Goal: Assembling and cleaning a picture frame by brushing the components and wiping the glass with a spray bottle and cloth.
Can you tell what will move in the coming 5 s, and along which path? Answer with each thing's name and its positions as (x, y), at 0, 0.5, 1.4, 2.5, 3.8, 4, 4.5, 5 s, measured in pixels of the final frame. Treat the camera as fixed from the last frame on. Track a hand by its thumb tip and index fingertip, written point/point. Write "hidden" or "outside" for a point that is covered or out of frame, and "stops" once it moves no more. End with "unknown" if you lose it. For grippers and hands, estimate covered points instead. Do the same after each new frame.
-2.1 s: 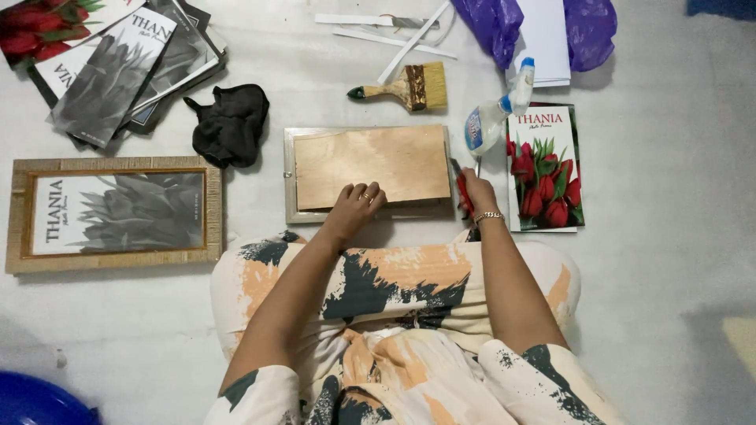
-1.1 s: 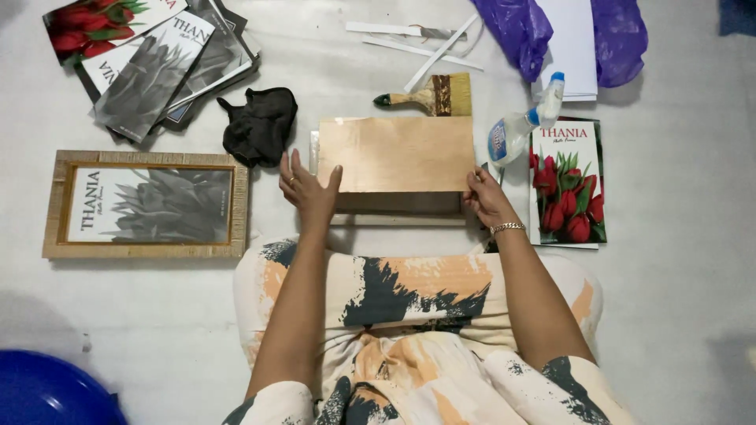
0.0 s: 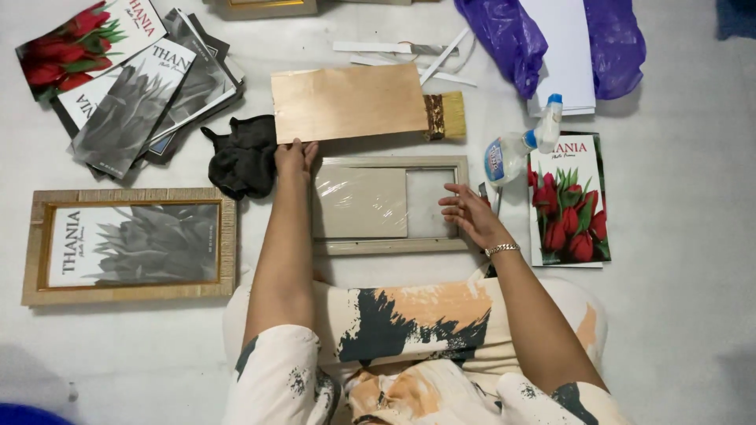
clear plastic film: (360, 198) (360, 198) (355, 201) (230, 196) (277, 209) (269, 210) stops
small tulip insert card with beige back: (360, 203) (360, 203) (360, 203) (360, 203) (362, 197) (399, 178) (679, 162) (577, 191)
left hand: (293, 139)/(288, 139) (295, 164)/(280, 166) (342, 235)/(323, 199) (243, 207)/(219, 192) (292, 218)/(279, 209) (281, 219)/(268, 213) stops
right hand: (463, 183)/(447, 185) (460, 195)/(460, 192) (432, 220)/(437, 211) (413, 219)/(416, 216) (411, 213)/(413, 207) (444, 208)/(445, 202) (637, 220)/(659, 216) (600, 219)/(594, 220)

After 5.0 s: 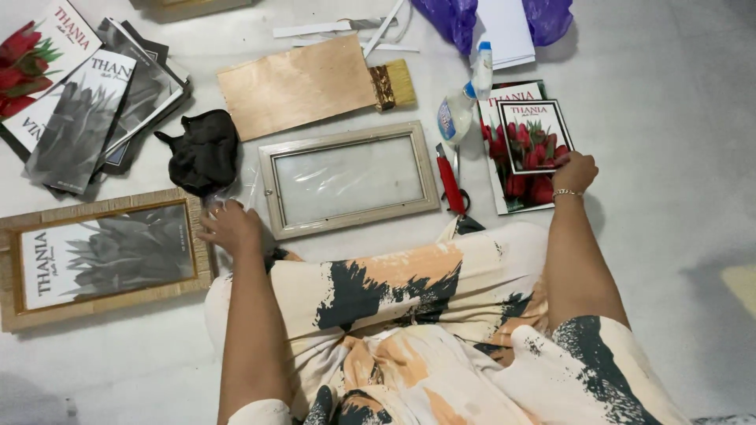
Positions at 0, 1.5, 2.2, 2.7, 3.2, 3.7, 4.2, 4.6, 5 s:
wide paintbrush: (380, 87) (380, 87) (393, 88) (419, 19) (335, 179) (342, 183) (306, 196) (288, 144) (296, 180)
clear plastic film: (236, 195) (234, 186) (235, 177) (234, 181) (231, 192) stops
left hand: (250, 212)/(240, 210) (259, 195)/(252, 190) (252, 187)/(244, 183) (247, 187)/(243, 183) (299, 202)/(306, 194) (299, 205)/(313, 196) (244, 194)/(247, 194) stops
right hand: (563, 162)/(557, 164) (422, 159)/(425, 152) (420, 101)/(423, 104) (432, 24)/(435, 25) (370, 153)/(375, 156) (323, 193)/(324, 187) (294, 197)/(295, 185) (288, 135)/(279, 136) (287, 184)/(287, 174)

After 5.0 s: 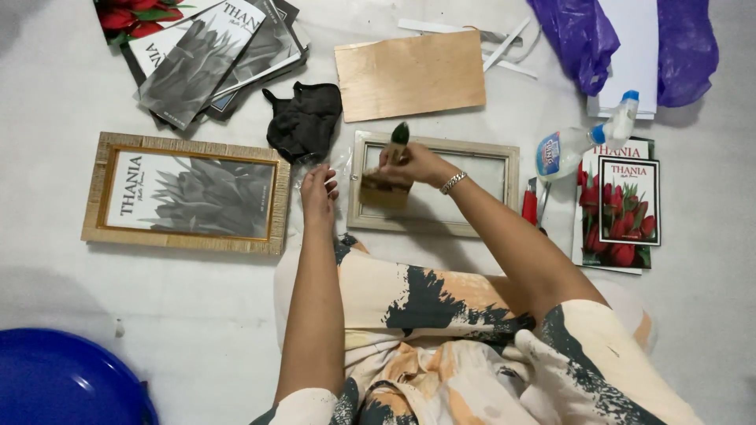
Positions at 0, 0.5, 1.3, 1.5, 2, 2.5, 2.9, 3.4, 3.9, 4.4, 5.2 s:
wide paintbrush: (390, 172) (423, 188) (496, 117) (480, 195) (497, 196) (502, 176) (548, 122) (519, 195) (514, 197) (511, 198) (521, 148)
right hand: (381, 173)/(381, 163) (412, 192)/(411, 180) (483, 118)/(488, 115) (468, 194)/(474, 192) (491, 197)/(495, 190) (500, 180)/(505, 172) (541, 119)/(546, 114) (513, 191)/(521, 176) (505, 191)/(511, 178) (500, 186)/(511, 177) (520, 146)/(524, 138)

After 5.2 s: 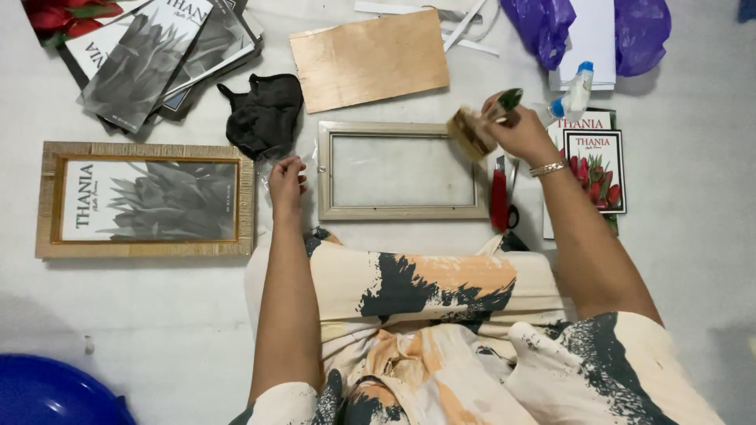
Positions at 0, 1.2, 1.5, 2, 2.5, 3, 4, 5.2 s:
wide paintbrush: (482, 126) (373, 180) (332, 162) (347, 154) (359, 106) (354, 126) (406, 174) (486, 101)
left hand: (299, 161)/(296, 159) (297, 161)/(294, 159) (282, 164)/(280, 160) stops
right hand: (482, 125)/(486, 117) (378, 176)/(373, 170) (333, 158)/(331, 145) (348, 158)/(344, 143) (358, 113)/(363, 105) (356, 128)/(356, 116) (410, 171)/(402, 162) (482, 109)/(481, 96)

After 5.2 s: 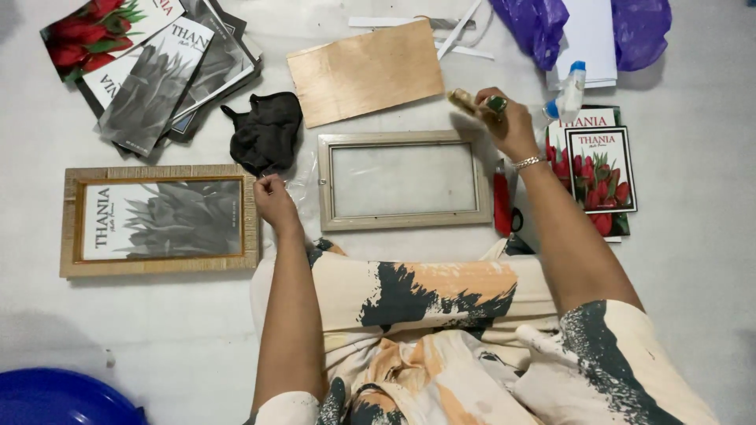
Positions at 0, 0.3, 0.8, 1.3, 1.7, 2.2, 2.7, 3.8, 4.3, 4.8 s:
wide paintbrush: (475, 107) (460, 184) (466, 183) (467, 190) (466, 129) (423, 120) (373, 125) (351, 186) (360, 179) (354, 179)
left hand: (277, 180)/(277, 178) (278, 179)/(278, 178) (280, 177)/(280, 177) (281, 177)/(281, 177) (281, 177)/(280, 175) (280, 175)/(279, 175) (282, 176)/(282, 176) (360, 176)/(353, 169) (365, 171)/(360, 163) (355, 162)/(339, 164)
right hand: (472, 115)/(470, 103) (468, 186)/(461, 177) (468, 183)/(461, 174) (468, 191)/(465, 183) (470, 139)/(468, 126) (421, 129)/(421, 119) (383, 133)/(378, 122) (471, 191)/(472, 179) (474, 182)/(472, 177) (479, 179)/(476, 174)

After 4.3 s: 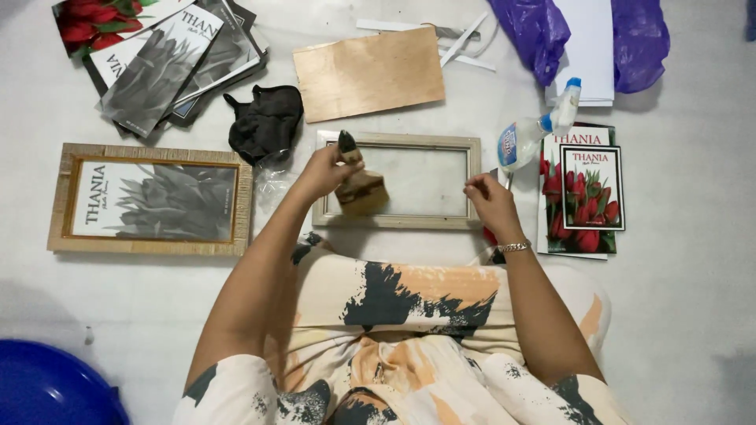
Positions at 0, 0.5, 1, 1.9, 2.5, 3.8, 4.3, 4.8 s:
wide paintbrush: (357, 179) (351, 179) (441, 181) (323, 188) (372, 185) (402, 118) (438, 127) (462, 135)
left hand: (362, 171)/(358, 163) (353, 161)/(338, 163) (445, 171)/(432, 171) (325, 185)/(319, 183) (377, 178)/(369, 170) (411, 120)/(403, 110) (441, 125)/(435, 120) (462, 144)/(464, 127)
right hand: (469, 190)/(467, 186) (473, 188)/(471, 182) (495, 176)/(493, 171) (492, 176)/(491, 172) (483, 179)/(481, 174) (488, 171)/(485, 167) (495, 166)/(493, 161) (493, 165)/(491, 161)

